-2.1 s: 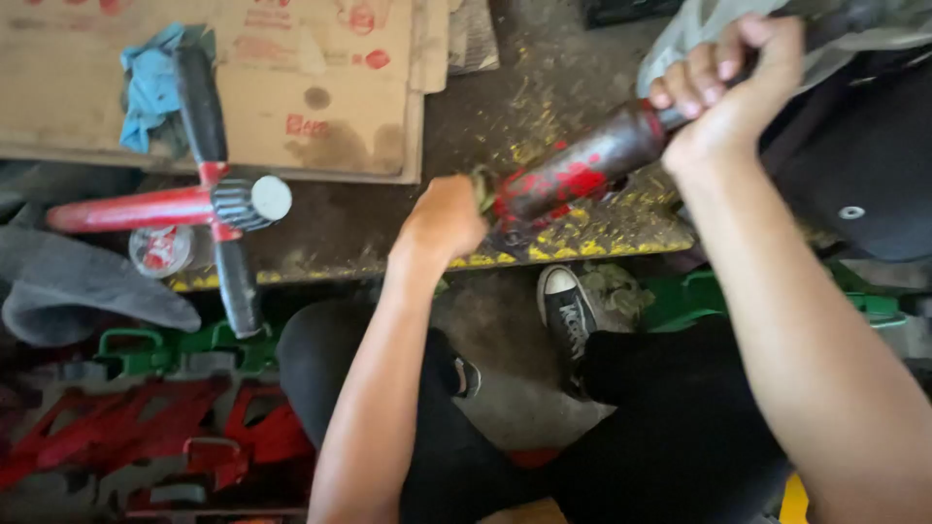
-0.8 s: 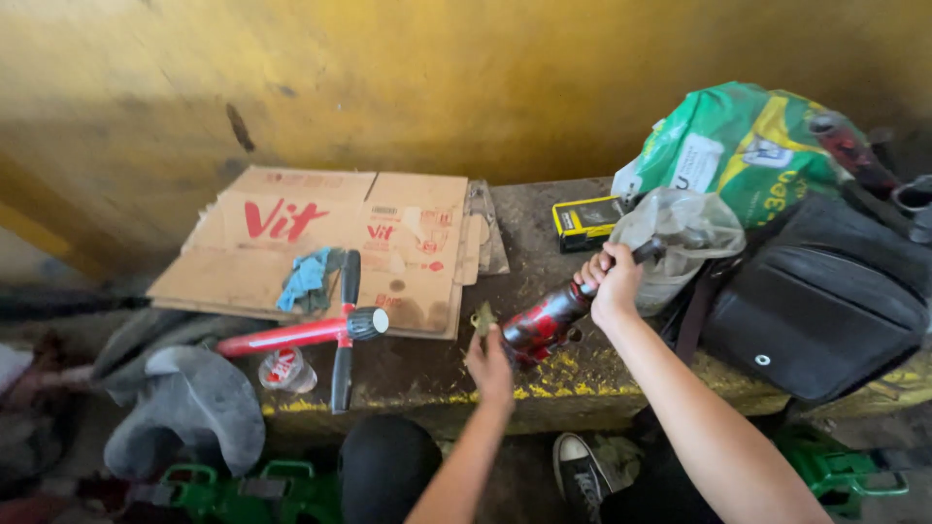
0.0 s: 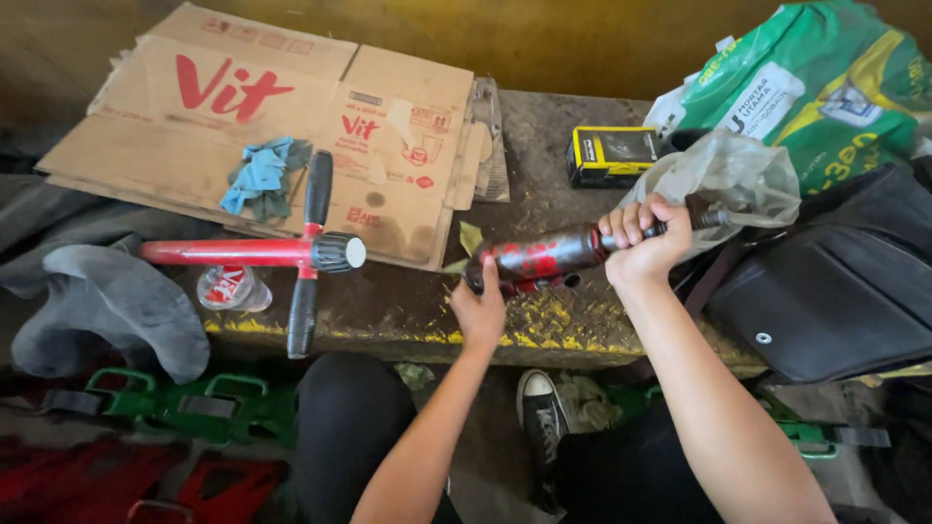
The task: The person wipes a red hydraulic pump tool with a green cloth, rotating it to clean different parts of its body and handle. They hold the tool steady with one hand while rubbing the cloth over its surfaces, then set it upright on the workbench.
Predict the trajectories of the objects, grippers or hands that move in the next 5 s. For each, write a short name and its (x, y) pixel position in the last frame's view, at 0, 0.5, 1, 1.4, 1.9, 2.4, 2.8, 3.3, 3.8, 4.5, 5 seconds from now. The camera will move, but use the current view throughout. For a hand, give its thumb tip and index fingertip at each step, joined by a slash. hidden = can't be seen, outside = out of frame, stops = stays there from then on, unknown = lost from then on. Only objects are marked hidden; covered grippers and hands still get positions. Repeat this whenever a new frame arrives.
red hydraulic bottle jack: (571, 250) (572, 243) (580, 242) (579, 238) (578, 236) (552, 229) (551, 231) (554, 233) (553, 229) (555, 233) (560, 227)
olive green cloth: (467, 242) (464, 233) (469, 254) (465, 254) (475, 255) (506, 242) (504, 246) (495, 237) (512, 240) stops
left hand: (489, 261)/(491, 265) (478, 257)/(489, 246) (507, 271)/(494, 279) (503, 266)/(484, 279) (510, 272)/(502, 258) (539, 286)/(528, 261) (531, 281)/(519, 259) (509, 258)/(506, 242) (507, 279)/(522, 253) (535, 281)/(521, 257) (537, 275)/(516, 243)
right hand: (660, 204)/(653, 225) (659, 199)/(653, 217) (675, 209)/(665, 225) (674, 210)/(665, 227) (665, 204)/(658, 225) (618, 192)/(618, 202) (618, 193)/(616, 204) (618, 195)/(619, 208) (618, 193)/(617, 208) (622, 195)/(620, 212) (621, 192)/(620, 198)

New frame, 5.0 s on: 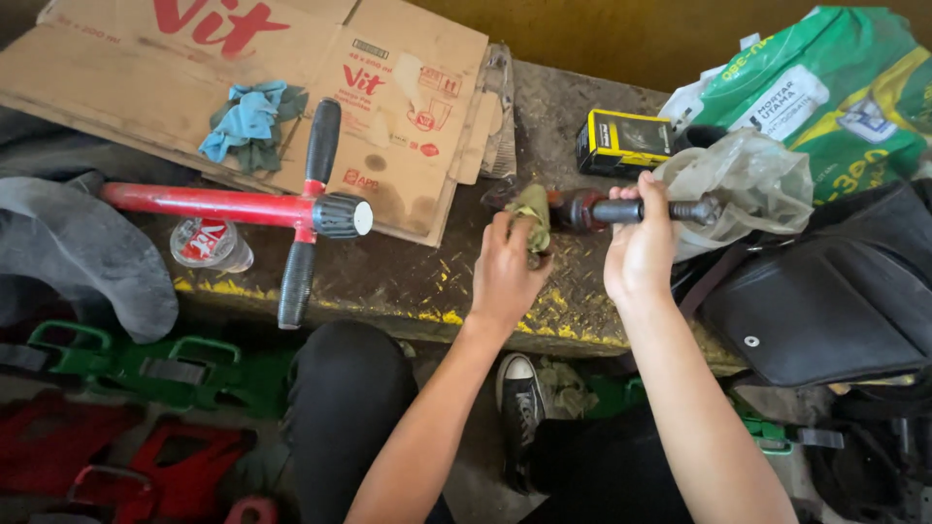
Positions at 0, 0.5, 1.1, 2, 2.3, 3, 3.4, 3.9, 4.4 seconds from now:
olive green cloth: (533, 214) (512, 237) (554, 286) (542, 263) (538, 258) (526, 273) (535, 203) (525, 220) (532, 227)
left hand: (549, 259)/(533, 223) (524, 244)/(522, 232) (567, 299)/(572, 293) (528, 254)/(533, 265) (510, 246)/(519, 262) (508, 274)/(523, 272) (532, 247)/(532, 225) (562, 247)/(538, 255) (536, 238)/(538, 216)
right hand: (650, 180)/(648, 187) (640, 171)/(634, 187) (640, 172)/(635, 185) (634, 166)/(633, 178) (629, 166)/(627, 182) (620, 169)/(611, 191) (621, 169)/(615, 195) (639, 174)/(642, 193) (648, 171)/(648, 189)

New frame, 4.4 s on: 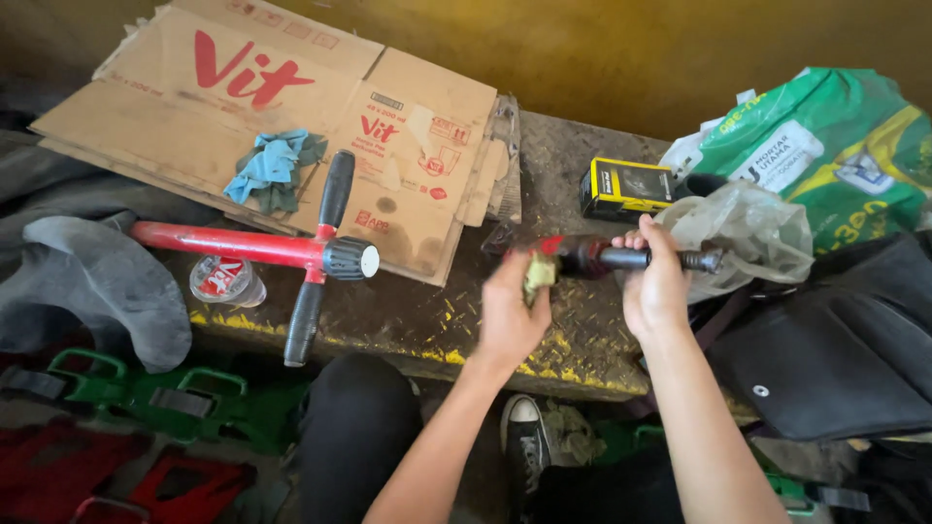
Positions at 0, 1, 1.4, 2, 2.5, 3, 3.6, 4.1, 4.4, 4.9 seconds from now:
olive green cloth: (539, 272) (544, 295) (550, 299) (526, 278) (536, 286) (540, 285) (539, 290) (544, 282) (544, 270) (547, 293)
left hand: (542, 283)/(545, 262) (542, 305)/(552, 279) (535, 312)/(542, 286) (515, 292)/(516, 262) (526, 308)/(538, 275) (530, 307)/(547, 260) (536, 304)/(548, 263) (540, 292)/(549, 284) (538, 279)/(547, 250) (551, 294)/(542, 291)
right hand: (648, 221)/(649, 237) (637, 221)/(641, 239) (635, 222)/(638, 237) (631, 220)/(631, 233) (628, 219)/(631, 236) (628, 218)/(631, 236) (629, 218)/(631, 231) (635, 221)/(638, 239) (628, 218)/(633, 243) (645, 229)/(647, 248)

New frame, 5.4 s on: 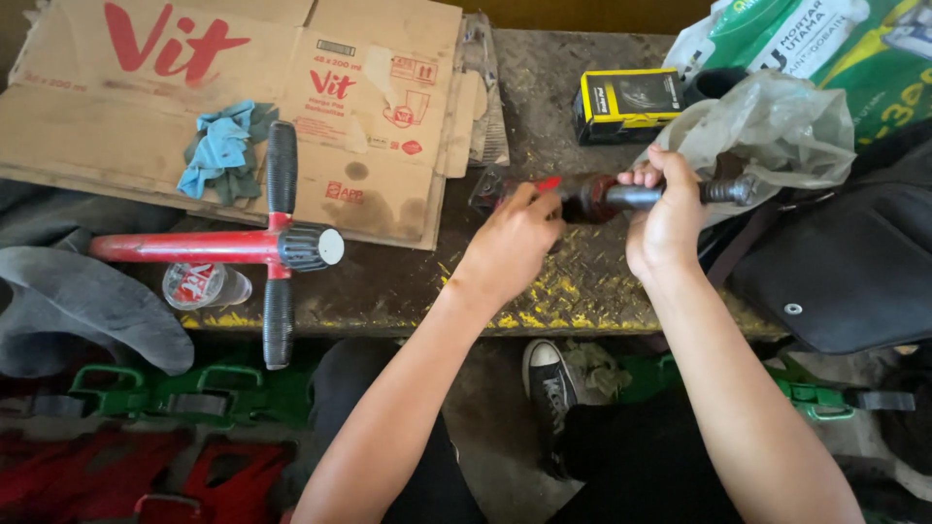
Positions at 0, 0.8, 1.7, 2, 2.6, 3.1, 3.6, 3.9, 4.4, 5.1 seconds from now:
red hydraulic bottle jack: (591, 198) (590, 194) (590, 196) (587, 194) (584, 195) (580, 196) (583, 192) (589, 202) (586, 212) (519, 226)
olive green cloth: (555, 240) (527, 206) (530, 176) (522, 172) (482, 169) (480, 179) (548, 136) (582, 133) (509, 118) (551, 210)
left hand: (535, 240)/(553, 236) (527, 210)/(540, 193) (563, 202)/(551, 168) (540, 184)/(517, 167) (473, 187)/(475, 163) (467, 208)/(471, 204) (533, 170)/(539, 149) (567, 162)/(562, 139) (667, 224)/(613, 170) (482, 118)/(496, 167)
right hand: (659, 150)/(665, 175) (643, 147)/(653, 173) (642, 147)/(652, 178) (640, 145)/(652, 171) (635, 145)/(647, 173) (631, 147)/(640, 174) (616, 149)/(620, 184) (591, 171)/(582, 175) (555, 213)/(561, 207) (559, 233)/(536, 202)

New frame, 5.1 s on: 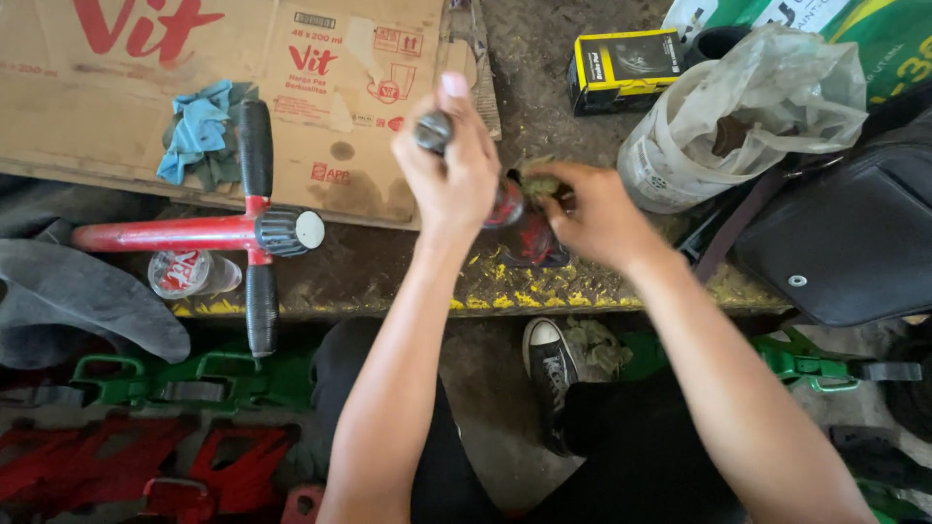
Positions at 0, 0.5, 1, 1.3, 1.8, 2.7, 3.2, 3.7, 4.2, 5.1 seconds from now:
red hydraulic bottle jack: (502, 201) (438, 211) (483, 205) (513, 188) (481, 180) (471, 176) (489, 173) (485, 184) (500, 187) (508, 203)
olive green cloth: (542, 182) (448, 175) (483, 162) (541, 168) (523, 141) (522, 173) (541, 170) (565, 152) (561, 153) (590, 163)
left hand: (457, 86)/(477, 139) (310, 132)/(358, 165) (390, 133)/(406, 168) (444, 119)/(474, 167) (369, 131)/(412, 167) (393, 119)/(420, 166) (426, 114)/(443, 161) (411, 133)/(423, 179) (430, 137)/(436, 183) (463, 148)/(451, 193)
right hand: (551, 206)/(527, 174) (454, 261)/(449, 194) (497, 257)/(484, 177) (521, 232)/(547, 164) (549, 177)/(529, 148) (503, 210)/(520, 184) (544, 218)/(556, 191) (565, 173)/(574, 154) (561, 164)/(577, 164) (589, 147)/(599, 165)

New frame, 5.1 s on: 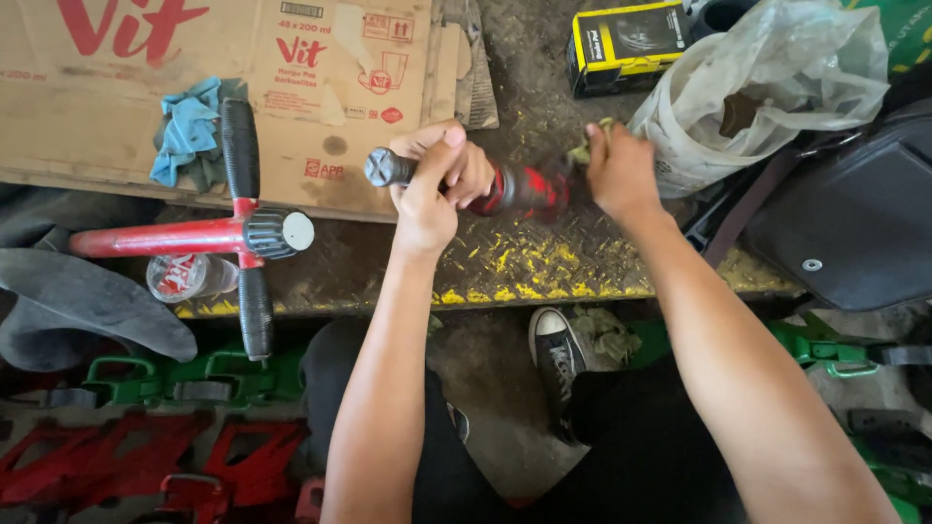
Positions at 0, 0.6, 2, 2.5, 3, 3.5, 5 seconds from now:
red hydraulic bottle jack: (499, 188) (488, 201) (472, 167) (499, 154) (493, 157) stops
olive green cloth: (590, 144) (562, 176) (553, 139) (554, 145) (549, 161) (544, 168) (519, 118)
left hand: (451, 132)/(441, 179) (456, 134)/(439, 184) (381, 133)/(425, 159) (522, 104)/(508, 142) (514, 105)/(501, 139) (516, 111)/(500, 142) (530, 131)/(516, 159)
right hand: (588, 128)/(599, 146) (553, 197)/(564, 197) (549, 158)/(562, 130) (552, 170)/(559, 155) (527, 188)/(526, 184) (523, 204)/(523, 200) (552, 129)/(515, 109)

